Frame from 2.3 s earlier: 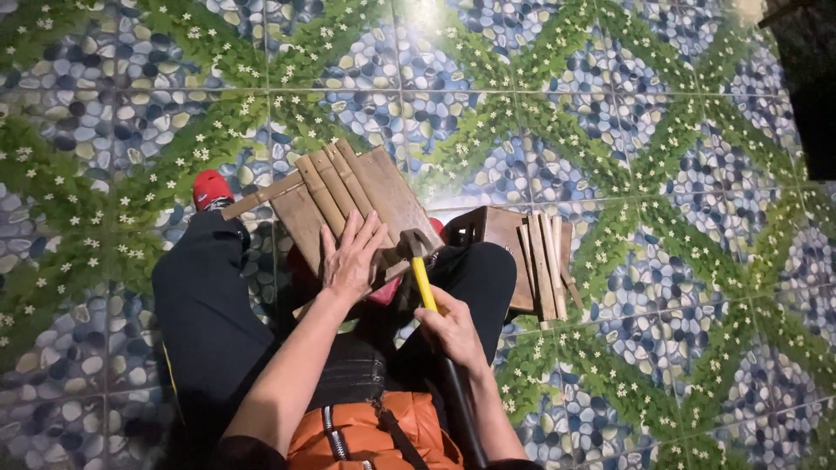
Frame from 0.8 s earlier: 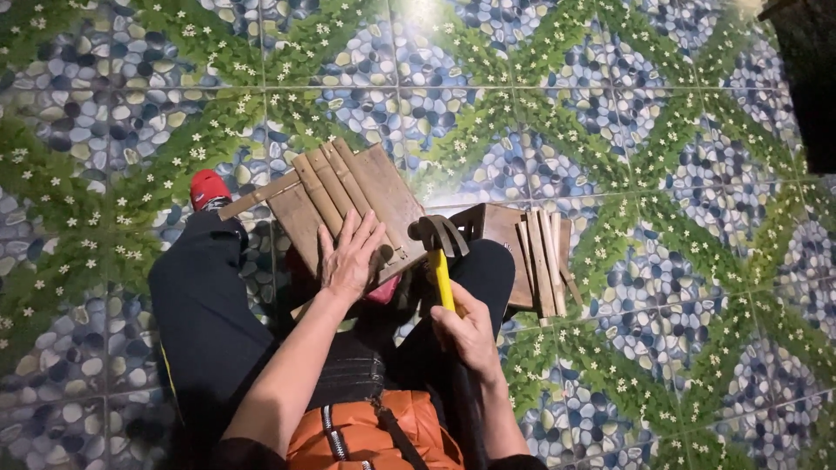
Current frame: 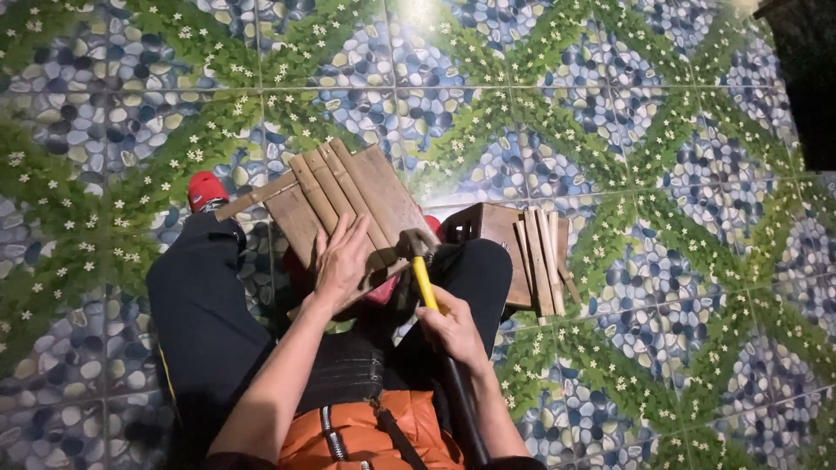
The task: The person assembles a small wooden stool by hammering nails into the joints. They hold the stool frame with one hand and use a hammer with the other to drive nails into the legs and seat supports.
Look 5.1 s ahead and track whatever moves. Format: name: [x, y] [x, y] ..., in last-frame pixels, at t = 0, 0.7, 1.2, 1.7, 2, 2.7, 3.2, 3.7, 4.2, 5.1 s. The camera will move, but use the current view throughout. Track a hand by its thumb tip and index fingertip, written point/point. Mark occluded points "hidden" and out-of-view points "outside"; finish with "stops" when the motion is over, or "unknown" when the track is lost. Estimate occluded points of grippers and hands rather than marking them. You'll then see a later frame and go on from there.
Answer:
claw hammer with yellow and black handle: [431, 305] [355, 292] [275, 274] [327, 278] stops
left hand: [366, 245]/[368, 217] [348, 272]/[349, 261] [317, 270]/[300, 257] [370, 265]/[353, 266] [371, 267]/[362, 259] [375, 266]/[365, 263] [371, 260]/[366, 263] [373, 261]/[365, 263] [373, 263]/[366, 264] [367, 265]/[362, 263]
right hand: [420, 312]/[413, 291] [380, 291]/[393, 244] [373, 317]/[367, 267] [368, 316]/[366, 275] [367, 311]/[362, 283] [366, 311]/[361, 286] [359, 311]/[359, 292] stops

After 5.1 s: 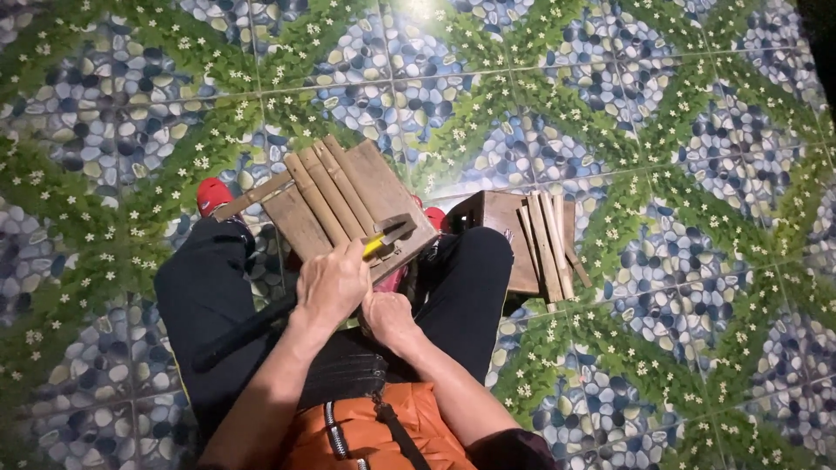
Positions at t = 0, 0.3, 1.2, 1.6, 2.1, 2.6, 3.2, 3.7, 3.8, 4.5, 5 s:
claw hammer with yellow and black handle: [327, 277] [325, 280] [324, 283] [319, 276] [322, 275] [320, 277] [319, 276] [331, 276] [334, 267] [474, 300] [467, 306]
left hand: [365, 261]/[361, 259] [365, 261]/[359, 261] [362, 266]/[356, 264] [363, 254]/[355, 250] [366, 257]/[358, 258] [364, 260]/[356, 256] [364, 258]/[356, 257] [369, 260]/[360, 250] [369, 246]/[359, 234] [341, 309]/[317, 291] [344, 305]/[333, 297]
right hand: [367, 307]/[366, 295] [368, 305]/[368, 295] [367, 303]/[372, 310] [366, 304]/[368, 300] [366, 306]/[364, 292] [365, 309]/[365, 287] [368, 307]/[364, 286] [354, 303]/[357, 272] [354, 302]/[347, 270] [451, 308]/[453, 260] [445, 308]/[444, 279]

